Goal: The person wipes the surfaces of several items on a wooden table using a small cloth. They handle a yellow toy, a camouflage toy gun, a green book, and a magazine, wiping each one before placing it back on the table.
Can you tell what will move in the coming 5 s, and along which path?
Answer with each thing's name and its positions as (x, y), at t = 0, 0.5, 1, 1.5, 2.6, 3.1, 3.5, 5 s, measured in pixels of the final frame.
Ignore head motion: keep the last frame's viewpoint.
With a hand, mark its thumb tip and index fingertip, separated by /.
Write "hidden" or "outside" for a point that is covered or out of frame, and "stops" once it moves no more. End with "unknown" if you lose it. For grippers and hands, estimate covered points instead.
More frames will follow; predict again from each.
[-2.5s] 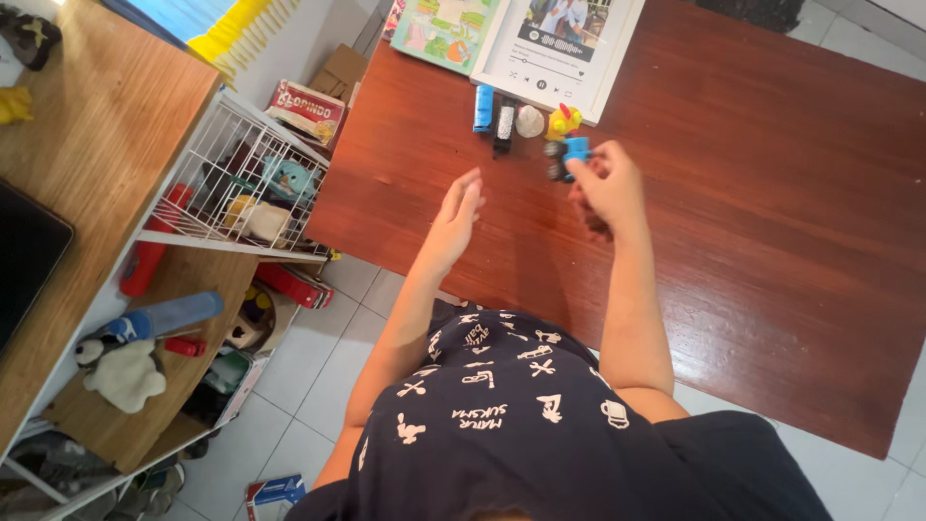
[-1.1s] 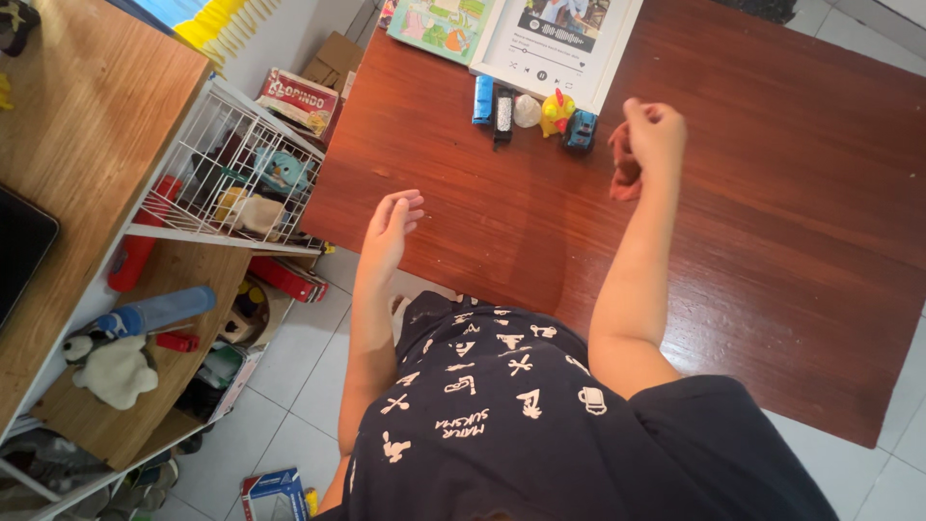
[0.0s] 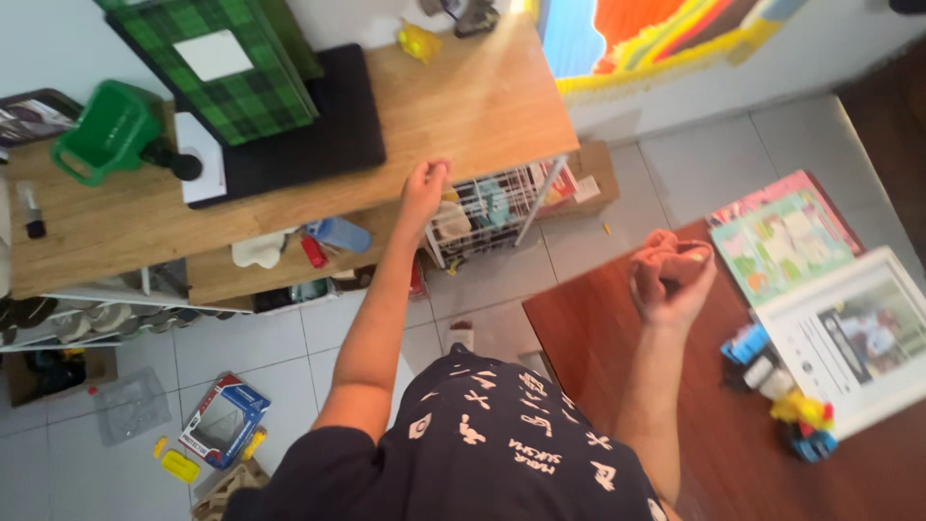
small reddish cloth: (666, 263) (706, 253) (734, 262) (552, 86) (457, 116) (534, 165) (583, 210) (827, 454)
yellow animal toy: (418, 42) (421, 33) (428, 41) (475, 107) (470, 98) (516, 135) (570, 165) (745, 314)
left hand: (441, 167)/(447, 165) (431, 49)/(392, 23) (430, 38)/(414, 31) (456, 78)/(483, 68) (449, 78)/(468, 71) (501, 104)/(521, 93) (555, 140)/(574, 135) (777, 319)/(789, 332)
right hand: (713, 248)/(675, 240) (747, 243)/(735, 241) (774, 257)/(782, 256) (546, 78)/(565, 60) (447, 135)/(442, 116) (526, 153)/(534, 138) (558, 191)/(571, 189) outside/(839, 439)

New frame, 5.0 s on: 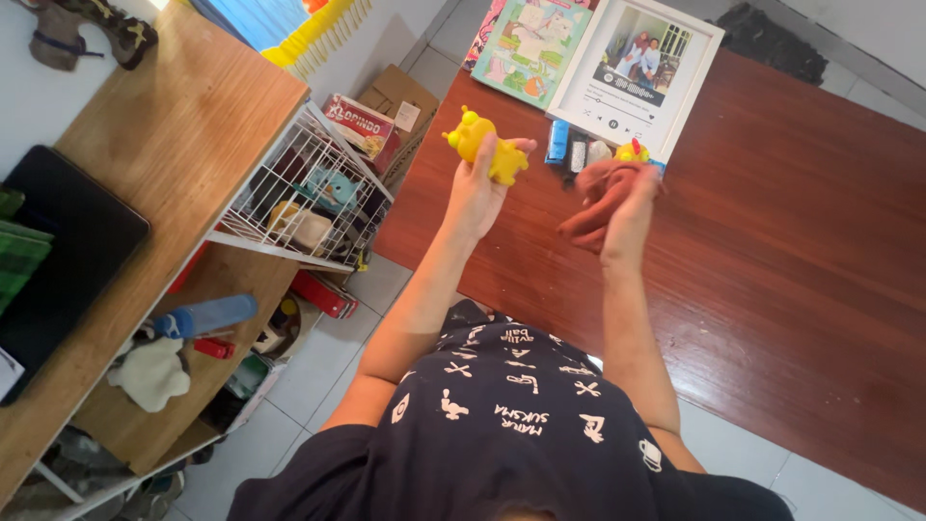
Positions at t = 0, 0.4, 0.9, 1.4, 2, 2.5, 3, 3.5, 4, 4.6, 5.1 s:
small reddish cloth: (600, 203) (537, 182) (563, 177) (568, 195) (557, 190) (563, 195) (633, 231) (637, 226) (610, 208) (695, 197) (620, 167)
yellow animal toy: (485, 146) (491, 149) (540, 157) (545, 178) (538, 231) (541, 218) (578, 209) (635, 189) (616, 170) (619, 198) (619, 198)
left hand: (487, 134)/(513, 134) (488, 148)/(512, 141) (539, 186)/(543, 162) (558, 193)/(536, 192) (529, 187)/(531, 210) (524, 190)/(526, 217) (556, 195)/(549, 204) (559, 188)/(574, 206) (518, 200)/(534, 195) (505, 196)/(512, 191) (463, 197)/(470, 191)
right hand: (658, 158)/(600, 184) (533, 208)/(528, 180) (536, 177)/(561, 139) (568, 162)/(557, 175) (546, 172)/(537, 191) (574, 165)/(554, 183) (616, 207)/(611, 179) (633, 201)/(656, 180) (605, 185)/(630, 164) (707, 146)/(723, 131) (652, 126)/(625, 143)

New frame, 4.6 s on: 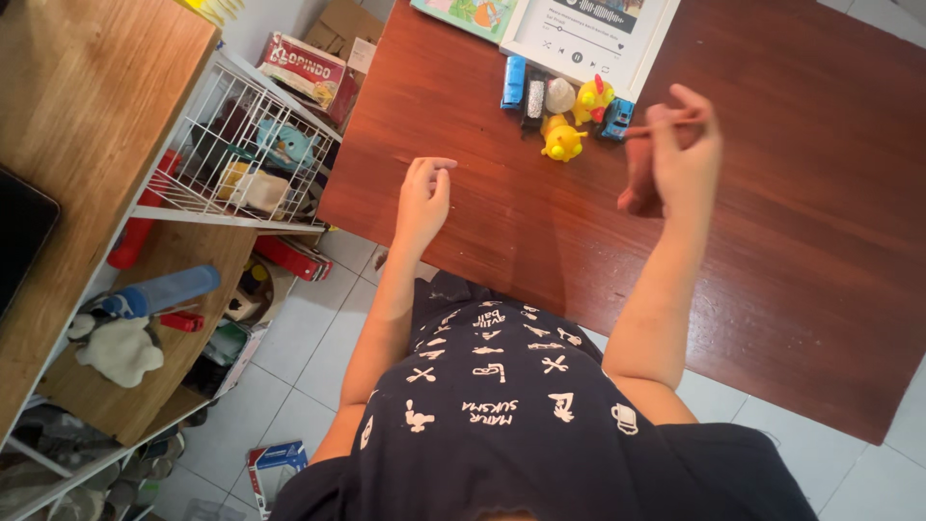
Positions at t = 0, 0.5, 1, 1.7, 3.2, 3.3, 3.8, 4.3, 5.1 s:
small reddish cloth: (644, 166) (562, 136) (469, 133) (488, 123) (117, 95) (102, 88) (342, 104) (300, 141) (345, 108)
left hand: (443, 171)/(452, 165) (396, 174)/(405, 167) (178, 140)/(176, 127) outside (125, 153)/(160, 75) (191, 127)/(174, 81) (20, 231)/(55, 146) (136, 199)/(178, 132) (206, 219)/(266, 151)
right hand: (655, 110)/(675, 92) (594, 88)/(566, 109) (473, 94)/(455, 84) (494, 92)/(494, 74) (155, 132)/(100, 98) (161, 147)/(93, 111) (367, 117)/(355, 83) (330, 161)/(296, 144) (367, 156)/(336, 117)

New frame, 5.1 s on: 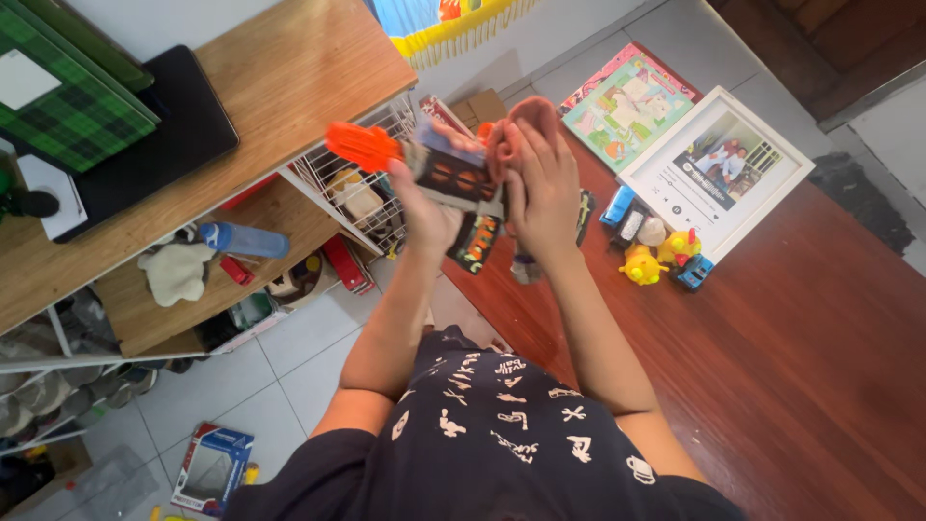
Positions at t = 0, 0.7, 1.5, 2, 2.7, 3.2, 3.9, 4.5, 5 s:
small reddish cloth: (524, 133) (572, 186) (553, 285) (625, 178) (602, 189) (547, 190) (552, 191) (557, 158) (688, 114)
camouflage toy gun: (477, 181) (496, 169) (501, 232) (580, 149) (560, 196) (548, 163) (553, 163) (544, 188) (585, 218)
left hand: (385, 164)/(447, 137) (381, 153)/(430, 123) (465, 102)/(531, 150) (543, 181)/(522, 133) (526, 189)/(579, 197) (519, 166)/(553, 181) (534, 190)/(548, 192) (522, 182)/(557, 193) (549, 221)/(584, 243)
right hand: (515, 176)/(516, 136) (560, 207)/(562, 187) (533, 287)/(517, 240) (567, 195)/(593, 177) (586, 200)/(589, 187) (539, 233)/(549, 195) (576, 190)/(577, 156) (564, 191)/(578, 153) (678, 143)/(706, 104)

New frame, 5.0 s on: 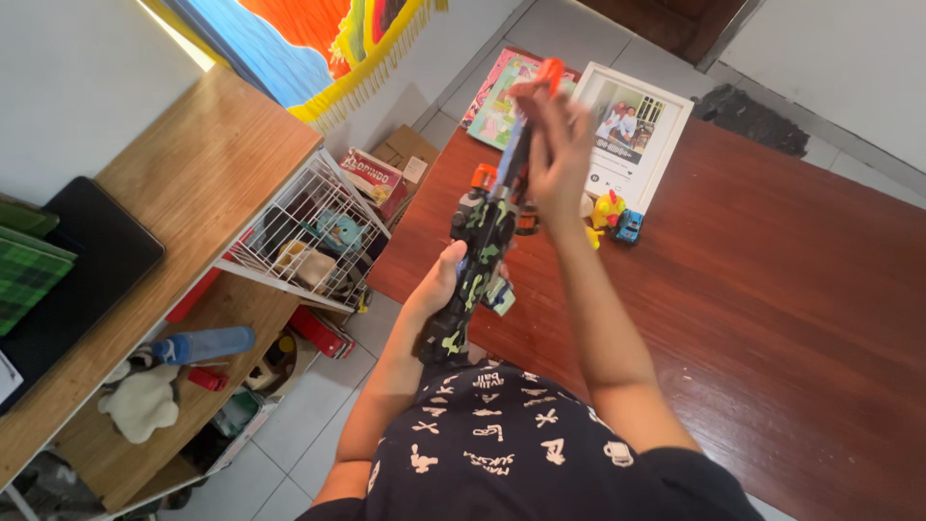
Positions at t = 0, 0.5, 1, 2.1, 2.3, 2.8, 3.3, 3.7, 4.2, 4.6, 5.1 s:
small reddish cloth: (538, 104) (578, 101) (502, 196) (502, 236) (510, 241) (540, 203) (509, 242) (523, 211) (491, 208) (495, 241) (544, 257)
camouflage toy gun: (492, 224) (511, 228) (468, 199) (444, 200) (474, 208) (446, 195) (427, 199) (424, 200) (398, 195) (398, 194) (445, 204)
left hand: (458, 240)/(502, 246) (475, 259)/(515, 255) (429, 243)/(465, 228) (425, 224)/(433, 215) (452, 234)/(457, 223) (426, 216)/(436, 218) (403, 219)/(414, 216) (399, 225)/(416, 216) (384, 222)/(402, 210) (377, 220)/(394, 211) (423, 223)/(432, 220)
right hand: (542, 131)/(548, 92) (580, 104)/(574, 92) (506, 198)/(506, 170) (497, 228)/(487, 221) (487, 247)/(485, 231) (520, 204)/(528, 202) (478, 251)/(478, 232) (546, 195)/(523, 216) (486, 234)/(470, 217) (474, 255)/(470, 246) (529, 266)/(517, 250)

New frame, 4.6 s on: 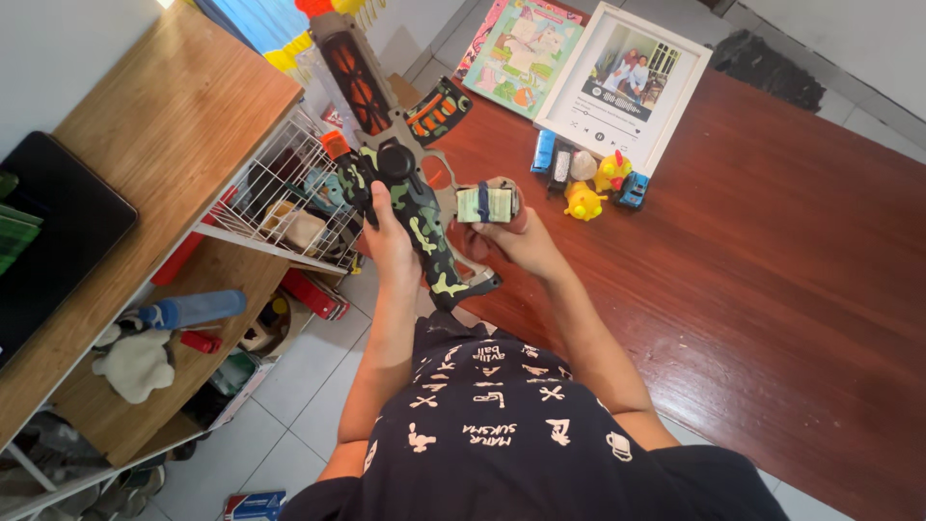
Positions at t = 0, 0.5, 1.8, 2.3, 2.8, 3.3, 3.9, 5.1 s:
small reddish cloth: (499, 210) (551, 228) (508, 238) (514, 234) (535, 220) (609, 157) (620, 163) (659, 114)
camouflage toy gun: (396, 159) (447, 170) (455, 176) (443, 173) (496, 156) (583, 85) (586, 93) (595, 108)
left hand: (374, 187)/(393, 177) (424, 191)/(433, 187) (440, 194)/(440, 191) (423, 190)/(428, 192) (481, 182)/(459, 156) (424, 203)/(430, 189) (377, 223)/(387, 213) (360, 232)/(378, 230)
right hand: (477, 225)/(472, 216) (534, 237)/(522, 219) (493, 249)/(499, 207) (493, 249)/(493, 204) (513, 224)/(530, 187) (600, 149)/(609, 141) (610, 142)/(606, 133) (623, 90)/(635, 92)

